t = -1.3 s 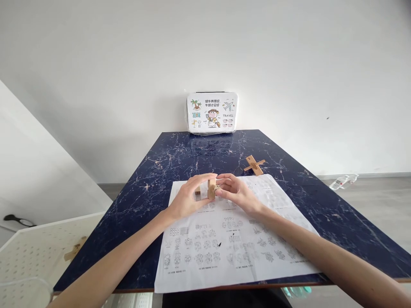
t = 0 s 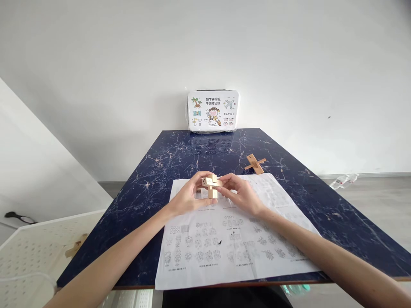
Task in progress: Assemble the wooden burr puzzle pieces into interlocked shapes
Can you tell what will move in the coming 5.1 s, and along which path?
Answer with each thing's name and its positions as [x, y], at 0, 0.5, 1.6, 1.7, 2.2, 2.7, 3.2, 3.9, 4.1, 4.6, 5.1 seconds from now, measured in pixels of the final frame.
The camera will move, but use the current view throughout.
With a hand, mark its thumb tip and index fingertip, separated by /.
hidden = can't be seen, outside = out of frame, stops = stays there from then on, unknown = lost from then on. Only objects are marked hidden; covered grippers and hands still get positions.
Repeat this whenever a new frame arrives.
notched light wooden puzzle piece: [213, 189] [211, 186] [200, 174] [201, 174] [207, 179] [207, 180] [207, 178] [214, 186] [215, 188] [214, 188] [218, 176]
notched light wooden puzzle piece: [211, 182] [211, 181] [201, 173] [202, 173] [207, 176] [208, 176] [207, 175] [212, 183] [214, 185] [212, 187] [217, 177]
notched light wooden puzzle piece: [198, 189] [198, 189] [210, 196] [210, 188] [215, 184] [214, 185] [213, 184] [212, 192] [214, 194] [215, 189] [218, 178]
left hand: [216, 202]/[215, 177] [213, 198]/[213, 178] [208, 184]/[201, 167] [209, 185]/[201, 166] [214, 191]/[208, 170] [213, 191]/[209, 171] [212, 189]/[207, 169] [214, 197]/[216, 177] [216, 200]/[217, 179] [216, 202]/[216, 176] [214, 192]/[210, 169]
right hand: [217, 188]/[218, 184] [216, 189]/[220, 185] [213, 202]/[212, 198] [214, 198]/[213, 194] [216, 187]/[216, 183] [217, 188]/[212, 183] [218, 186]/[214, 183] [218, 186]/[218, 182] [218, 188]/[217, 183] [222, 183]/[226, 197] [226, 172]/[226, 190]

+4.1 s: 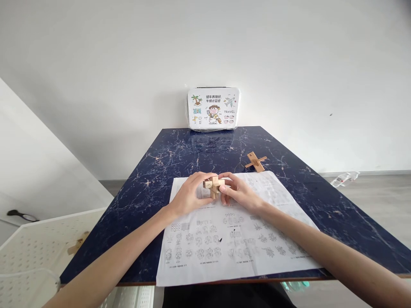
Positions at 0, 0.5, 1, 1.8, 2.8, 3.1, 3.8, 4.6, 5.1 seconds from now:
notched light wooden puzzle piece: [215, 186] [214, 186] [218, 174] [246, 172] stops
notched light wooden puzzle piece: [214, 183] [213, 185] [218, 175] [246, 172] stops
notched light wooden puzzle piece: [214, 192] [215, 187] [218, 176] [247, 173] stops
left hand: [216, 198]/[218, 177] [217, 200]/[216, 174] [214, 190]/[211, 167] [211, 197]/[214, 199] [211, 198]/[210, 202] stops
right hand: [218, 186]/[217, 181] [222, 181]/[226, 195] [227, 170]/[227, 188] [215, 187]/[222, 196] [213, 191]/[219, 200] stops

